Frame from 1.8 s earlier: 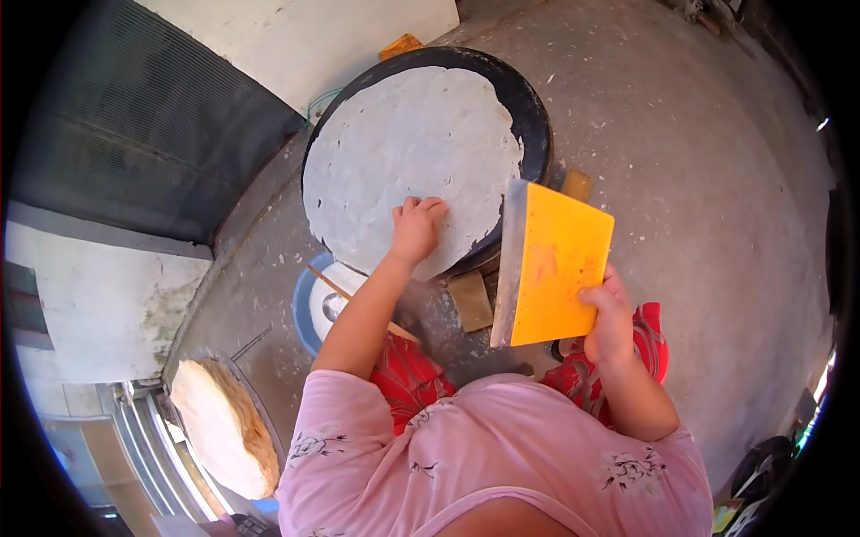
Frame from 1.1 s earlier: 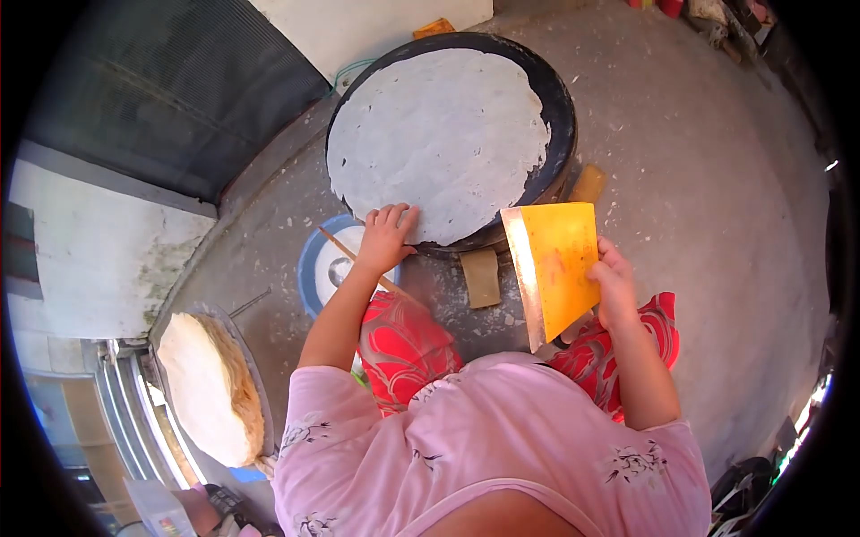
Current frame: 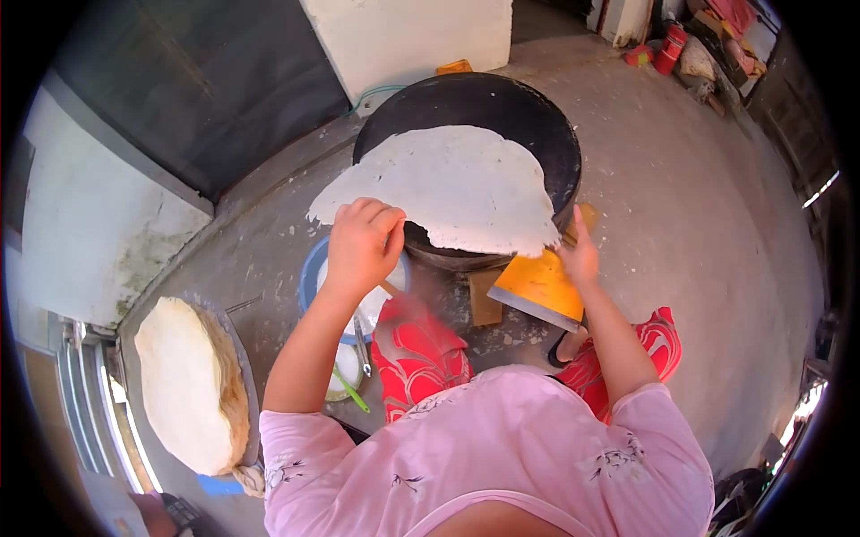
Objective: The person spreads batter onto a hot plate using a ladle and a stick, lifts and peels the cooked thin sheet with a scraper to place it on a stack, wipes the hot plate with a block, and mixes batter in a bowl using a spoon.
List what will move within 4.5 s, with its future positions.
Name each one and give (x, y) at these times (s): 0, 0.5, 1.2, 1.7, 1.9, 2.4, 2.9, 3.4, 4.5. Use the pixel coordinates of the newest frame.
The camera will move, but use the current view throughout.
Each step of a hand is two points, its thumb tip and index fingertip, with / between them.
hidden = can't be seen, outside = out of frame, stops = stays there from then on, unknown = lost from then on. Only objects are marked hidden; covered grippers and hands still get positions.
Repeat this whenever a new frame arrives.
thin round cooked pancake sheet: (443, 185) (302, 188) (187, 385) (190, 387) (182, 389) stops
yellow scraper with metal blade: (540, 285) (416, 218) (284, 340) (399, 232) (389, 220) (204, 309) (177, 322) stops
long flat wooden stick: (392, 290) (392, 290) (392, 290) (392, 290) (392, 290) (392, 290) (392, 290) (373, 274) (346, 318)
green plastic brush: (349, 389) (349, 389) (349, 389) (349, 389) (349, 389) (349, 389) (349, 389) (349, 389) (328, 370)
left hand: (398, 225)/(401, 219) (179, 206)/(185, 200) (213, 466)/(207, 456) (210, 475)/(205, 465) (204, 441)/(193, 432) (214, 349)/(217, 346) (186, 344)/(187, 339) (333, 358)/(328, 355) (352, 389)/(346, 392)
right hand: (557, 243)/(578, 210) (396, 146)/(396, 138) (241, 303)/(223, 280) (382, 201)/(386, 199) (377, 202)/(380, 213) (244, 308)/(251, 299) (391, 288)/(393, 288) (404, 313)/(410, 312) (375, 302)/(371, 297)

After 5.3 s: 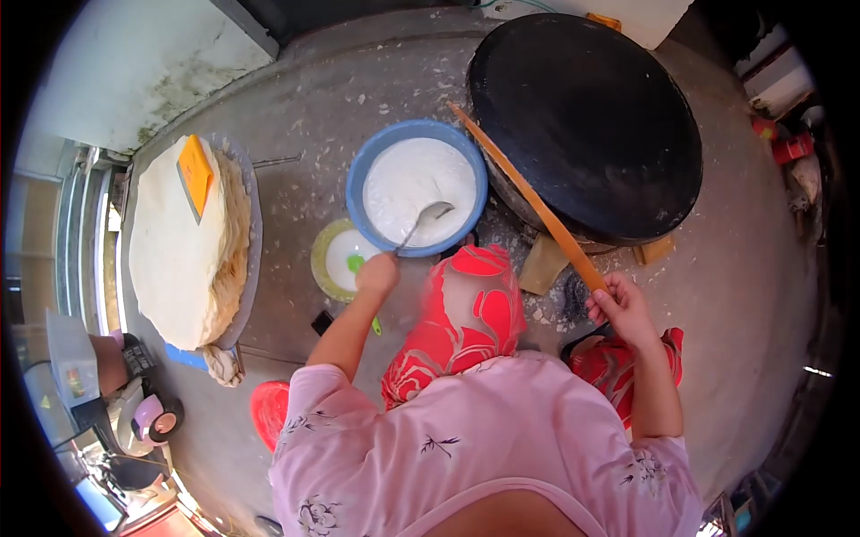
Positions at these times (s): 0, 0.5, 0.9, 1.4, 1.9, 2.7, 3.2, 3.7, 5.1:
long flat wooden stick: (532, 199) (556, 206) (553, 197) (565, 187) (557, 191) (550, 187) (595, 196) (613, 139) (579, 74)
metal ladle: (411, 232) (401, 227) (399, 223) (393, 205) (397, 226) (371, 235) (364, 159) (482, 94) (493, 23)
left hand: (393, 261)/(390, 262) (390, 255)/(386, 254) (385, 250)/(383, 253) (389, 239)/(398, 239) (385, 258)/(382, 260) (357, 267)/(377, 265) (347, 211)/(373, 203) (488, 113)/(497, 112) (497, 31)/(530, 23)
right hand: (596, 292)/(596, 291) (606, 301)/(607, 299) (606, 300)/(607, 297) (612, 298)/(613, 294) (607, 299)/(609, 293) (611, 291)/(605, 287) (621, 307)/(621, 286) (638, 232)/(644, 198) (608, 142)/(603, 114)

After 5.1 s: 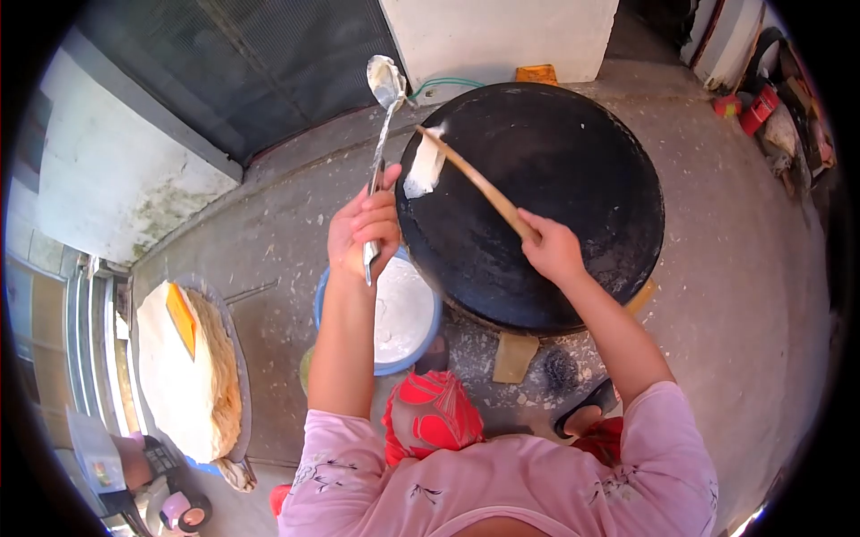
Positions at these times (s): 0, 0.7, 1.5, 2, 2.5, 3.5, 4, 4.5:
long flat wooden stick: (481, 183) (462, 205) (499, 139) (499, 159) (547, 139) (568, 145) (612, 171) (625, 203)
metal ladle: (378, 161) (351, 324) (369, 334) (368, 332) (371, 331) (370, 331) (366, 331) (350, 337)
left hand: (370, 185)/(396, 167) (347, 355)/(359, 339) (366, 356)/(376, 343) (365, 353)/(375, 341) (366, 353)/(378, 342) (366, 353)/(378, 341) (364, 353)/(375, 340) (348, 353)/(360, 342)
right hand: (535, 239)/(523, 212) (518, 248)/(504, 225) (541, 192)/(532, 165) (526, 207)/(525, 179) (572, 203)/(573, 172) (576, 191)/(581, 162) (611, 240)/(626, 207) (628, 263)/(641, 242)

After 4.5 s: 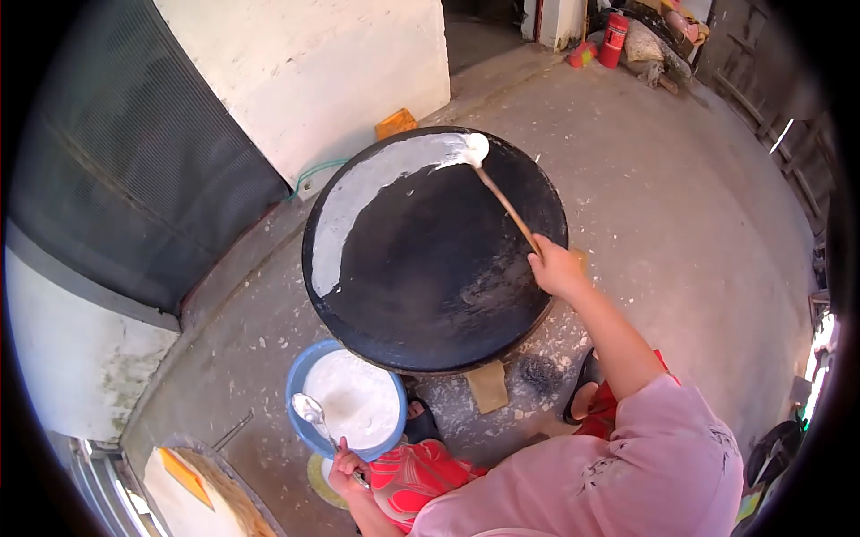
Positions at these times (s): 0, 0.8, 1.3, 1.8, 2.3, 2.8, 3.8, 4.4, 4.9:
long flat wooden stick: (508, 207) (496, 189) (519, 191) (435, 219) (441, 215) (418, 264) (416, 306) (352, 343) (362, 367)
metal ladle: (331, 438) (326, 431) (328, 436) (328, 435) (329, 435) (327, 440) (320, 445) (316, 452) (312, 454)
left hand: (337, 452)/(341, 438) (334, 456)/(342, 441) (337, 459)/(345, 442) (337, 459)/(346, 441) (339, 458)/(348, 441) (338, 460)/(347, 442) (330, 463)/(338, 447) (326, 470)/(336, 456) (326, 473)/(335, 458)
right hand: (537, 257)/(540, 232) (526, 206)/(514, 200) (544, 227)/(540, 217) (478, 237)/(471, 229) (472, 241)/(468, 233) (462, 277)/(452, 268) (468, 324)/(459, 316) (398, 387)/(389, 358) (397, 423)/(392, 387)

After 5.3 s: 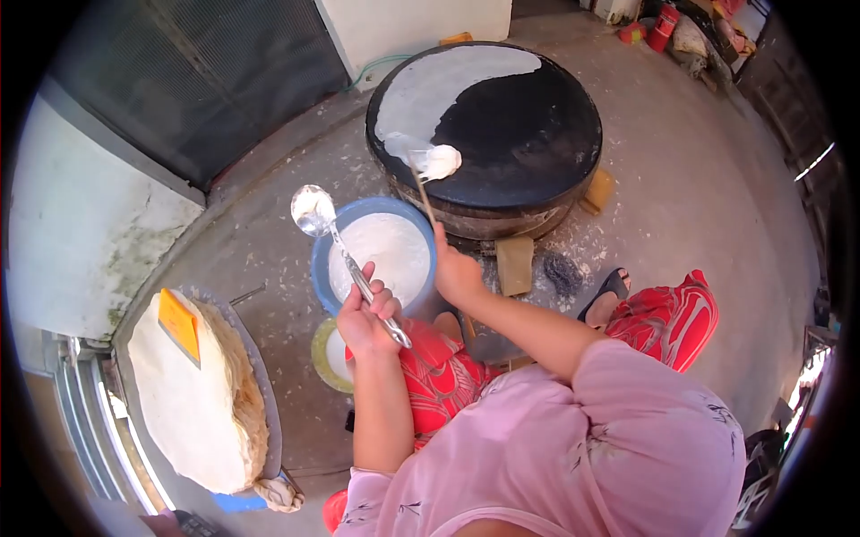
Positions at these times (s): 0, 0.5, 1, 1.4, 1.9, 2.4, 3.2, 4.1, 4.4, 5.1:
long flat wooden stick: (425, 200) (469, 185) (522, 191) (544, 208) (538, 209) (593, 182) (597, 139) (589, 89) (577, 72) (537, 100)
metal ladle: (348, 260) (353, 262) (364, 258) (369, 255) (380, 243) (387, 237) (399, 218) (407, 201) (409, 203) (391, 225)
left hand: (353, 284)/(370, 267) (357, 285)/(373, 264) (365, 279)/(383, 261) (368, 274)/(388, 256) (380, 264)/(398, 248) (385, 258)/(403, 240) (398, 240)/(414, 222) (408, 226)/(424, 209) (408, 230)/(424, 212) (391, 251)/(407, 232)
right hand: (442, 263)/(444, 222) (482, 257)/(488, 218) (535, 267)/(536, 228) (553, 242)/(554, 218) (580, 245)/(571, 219) (617, 222)/(605, 201) (626, 161)/(615, 144) (621, 111)/(606, 94) (591, 93)/(583, 83) (558, 115)/(551, 110)

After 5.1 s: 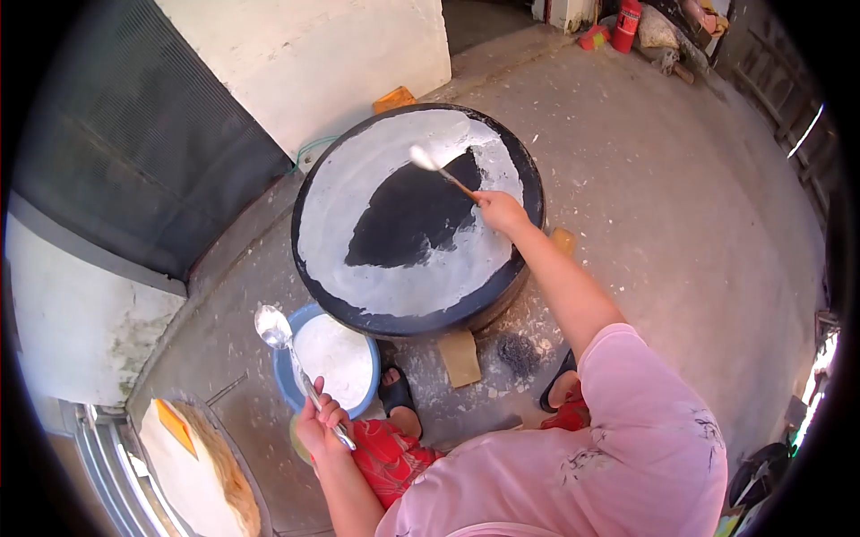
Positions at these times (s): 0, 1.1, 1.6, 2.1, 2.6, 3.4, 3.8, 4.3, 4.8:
long flat wooden stick: (458, 185) (415, 229) (441, 213) (429, 252) (413, 275) (440, 248) (474, 243) (532, 209) (496, 239)
metal ladle: (302, 375) (297, 386) (295, 390) (295, 392) (295, 393) (299, 388) (299, 386) (301, 384) (306, 384)
right hand: (484, 199)/(478, 191) (449, 248)/(441, 240) (471, 244)/(465, 238) (474, 281)/(454, 261) (456, 310)/(443, 291) (487, 290)/(478, 267) (507, 283)/(500, 260) (544, 229)/(542, 216) (517, 255)/(512, 246)

